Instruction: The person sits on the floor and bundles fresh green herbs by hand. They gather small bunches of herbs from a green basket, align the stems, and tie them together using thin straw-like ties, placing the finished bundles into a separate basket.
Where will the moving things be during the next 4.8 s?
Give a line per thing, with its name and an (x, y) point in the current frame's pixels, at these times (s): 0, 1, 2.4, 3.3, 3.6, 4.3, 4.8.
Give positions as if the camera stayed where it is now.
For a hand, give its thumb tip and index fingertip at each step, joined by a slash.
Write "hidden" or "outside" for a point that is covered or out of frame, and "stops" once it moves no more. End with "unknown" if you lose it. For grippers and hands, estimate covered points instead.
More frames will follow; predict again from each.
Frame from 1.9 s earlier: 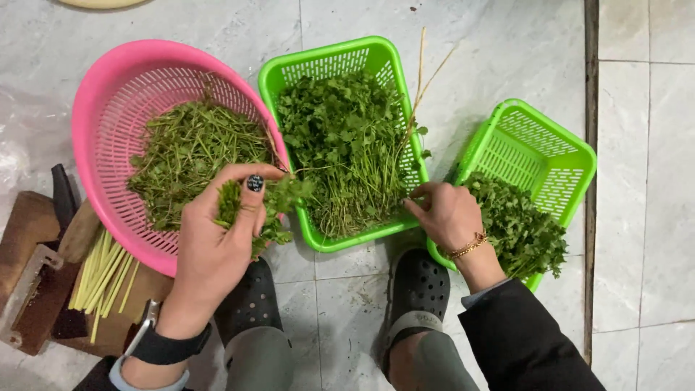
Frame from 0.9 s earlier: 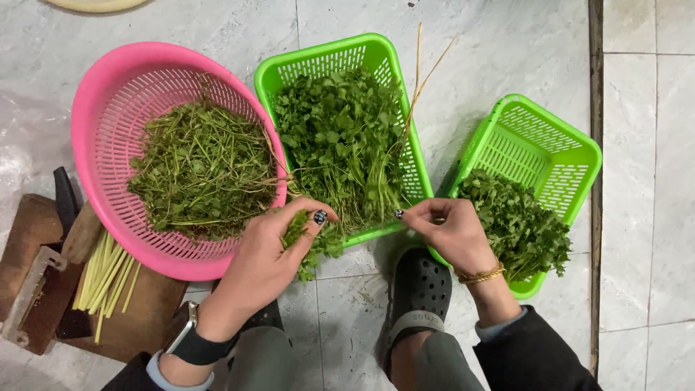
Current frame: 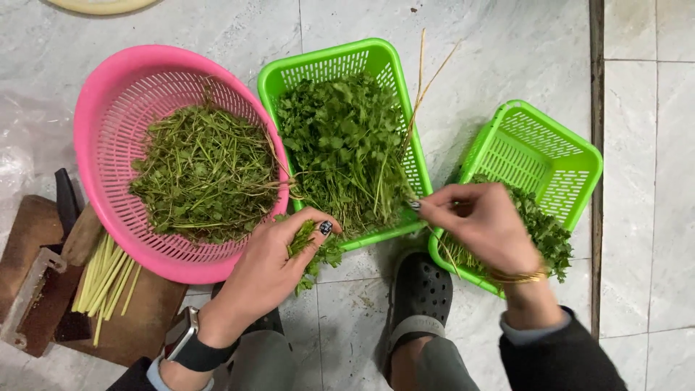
bunch of trimmed green herbs: (313, 248) (314, 249) (307, 246) (293, 198) (296, 205) (289, 207) (280, 217)
green herb sprig: hidden hidden (445, 152) (383, 217) (384, 212) (380, 210) (443, 153)
left hand: (327, 235)/(340, 231) (329, 246)/(339, 237) (326, 249)/(332, 236) (347, 220)/(369, 204) (352, 222)/(356, 207) (353, 224)/(356, 205) (302, 207)/(314, 207)
right hand: (421, 212)/(420, 213) (375, 189)/(386, 196) (510, 181)/(503, 178) (412, 220)/(399, 224) (420, 206)/(413, 234) (407, 217)/(398, 209) (451, 163)/(439, 160)

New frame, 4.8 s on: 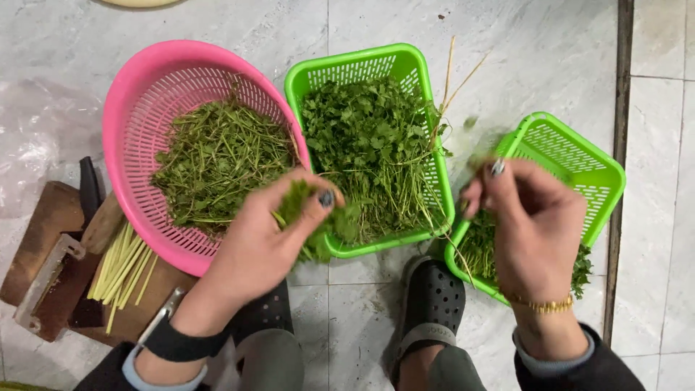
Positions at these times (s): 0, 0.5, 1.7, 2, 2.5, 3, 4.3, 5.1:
bunch of trimmed green herbs: (307, 217) (348, 260) (341, 260) (341, 260) (327, 246) (308, 218) (338, 246) (299, 228)
green herb sprig: hidden hidden (428, 158) (434, 165) (464, 165) (419, 210) (393, 229) (392, 199)
left hand: (330, 209)/(340, 210) (364, 269)/(367, 255) (329, 272)/(366, 259) (332, 270)/(367, 256) (328, 261)/(364, 242) (347, 214)/(357, 200) (367, 239)/(373, 241) (310, 180)/(317, 181)
right hand: (484, 173)/(471, 169) (419, 157)/(413, 147) (437, 172)/(440, 161) (444, 183)/(444, 174) (522, 178)/(523, 165) (487, 203)/(484, 197) (409, 232)/(405, 218) (457, 200)/(458, 180)

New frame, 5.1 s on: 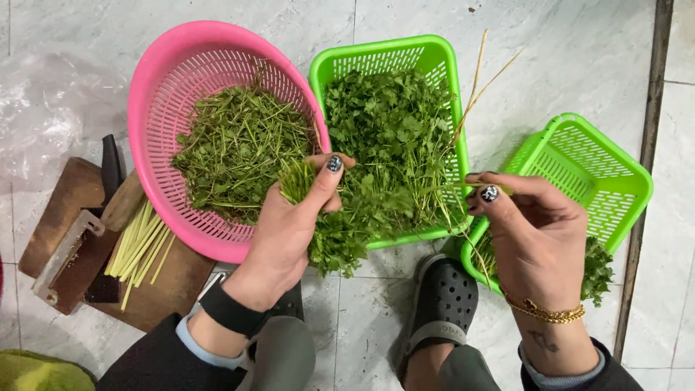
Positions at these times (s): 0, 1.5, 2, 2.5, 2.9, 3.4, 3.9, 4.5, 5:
bunch of trimmed green herbs: (324, 217) (354, 229) (363, 247) (360, 243) (357, 243) (358, 244) (357, 247) (352, 240) (350, 201)
green herb sprig: (418, 193) (518, 164) hidden hidden hidden hidden hidden hidden hidden
green herb sprig: hidden hidden hidden (418, 174) (428, 179) (432, 188) (468, 184) (485, 172) (443, 234)
left hand: (338, 169)/(344, 170) (372, 217)/(381, 206) (380, 252)/(387, 236) (378, 244)/(388, 230) (377, 242)/(387, 232) (378, 240)/(387, 235) (377, 247)/(386, 241) (381, 241)/(388, 234) (397, 218)/(431, 205)
right hand: (487, 198)/(489, 177) (494, 164)/(504, 155) (422, 200)/(426, 199) (425, 204)/(428, 195) (440, 203)/(442, 194) (454, 219)/(454, 225) (501, 215)/(494, 221) (551, 216)/(538, 224) (461, 254)/(460, 263)

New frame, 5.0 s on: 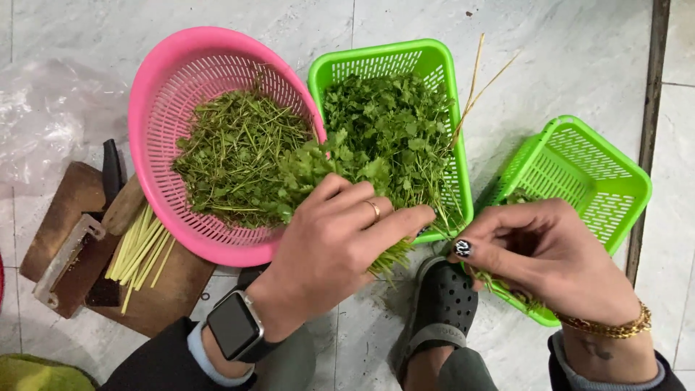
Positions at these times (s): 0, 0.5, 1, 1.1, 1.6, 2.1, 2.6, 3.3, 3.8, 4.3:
bunch of trimmed green herbs: (347, 201) (350, 230) (368, 261) (368, 256) (353, 243) (336, 246) (325, 241) (256, 221) (306, 318) (323, 258)
green herb sprig: (440, 234) (490, 213) (483, 192) (480, 195) (431, 214) (407, 208) (381, 209) (405, 192) hidden hidden
left hand: (394, 218)/(427, 204) (371, 211)/(383, 214) (382, 245)/(388, 253) (382, 240)/(386, 237) (382, 224)/(384, 223) (356, 208)/(356, 208) (344, 204)/(345, 199) (264, 191)/(263, 182) (334, 296)/(335, 314) (343, 228)/(355, 251)
right hand: (458, 253)/(457, 262) (480, 191)/(476, 212) (478, 169)/(472, 180) (472, 172)/(466, 183) (428, 192)/(416, 202) (425, 199)/(408, 191) (414, 212)/(403, 196) (411, 195)/(400, 180) (327, 252)/(308, 198) (433, 350)/(410, 327)

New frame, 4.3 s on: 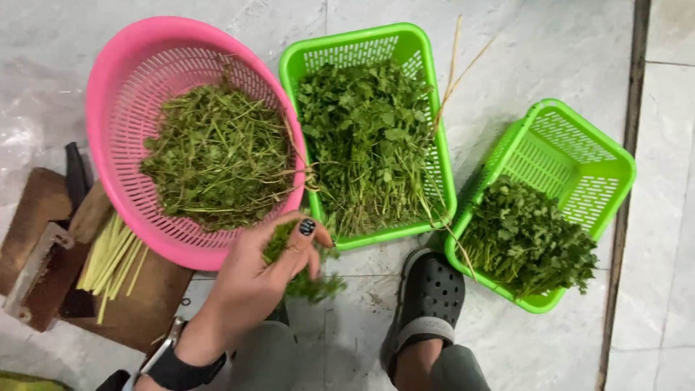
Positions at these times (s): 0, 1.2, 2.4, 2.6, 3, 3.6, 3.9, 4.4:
bunch of trimmed green herbs: (295, 261) (312, 278) (318, 284) (316, 284) (318, 282) (314, 216) (368, 171) (362, 181)
green herb sprig: hidden (421, 182) (404, 182) (403, 182) (439, 174) (457, 183) (466, 202) (457, 241)
left hand: (315, 228)/(331, 251) (333, 245)/(348, 266) (344, 253)/(359, 255) (343, 253)/(359, 258) (344, 251)/(359, 253) (372, 230)/(375, 218) (422, 201)/(437, 171) (414, 216)/(449, 212)
right hand: (404, 359)/(381, 334) (439, 221)/(436, 217) (404, 203)/(412, 201) (416, 209)/(415, 207) (465, 207)/(461, 210) (520, 220)/(511, 227) (515, 228)/(505, 238) (479, 249)/(467, 257)

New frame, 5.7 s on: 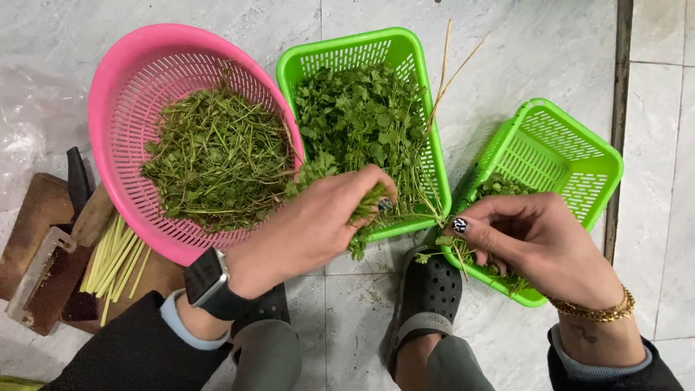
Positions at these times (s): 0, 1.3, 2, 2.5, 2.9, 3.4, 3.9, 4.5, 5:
bunch of trimmed green herbs: (353, 201) (354, 272) (352, 275) (350, 275) (349, 274) (337, 208) (385, 212) (368, 170) (384, 166)
green herb sprig: hidden hidden (391, 190) (426, 179) (442, 175) (445, 185) (447, 198) (461, 209) (458, 218)
left hand: (361, 221)/(391, 201) (369, 268)/(381, 260) (376, 264)/(377, 259) (374, 266)/(377, 262) (372, 266)/(375, 261) (401, 227)/(408, 204) (422, 216)/(429, 202) (389, 197)/(423, 170) (419, 187)/(433, 177)
right hand: (460, 225)/(451, 234) (406, 183)/(405, 191) (398, 211)/(402, 215) (449, 212)/(447, 217) (497, 218)/(496, 228) (498, 227)/(496, 242) (479, 232)/(479, 239) (471, 237)/(471, 244) (474, 223)/(474, 225)

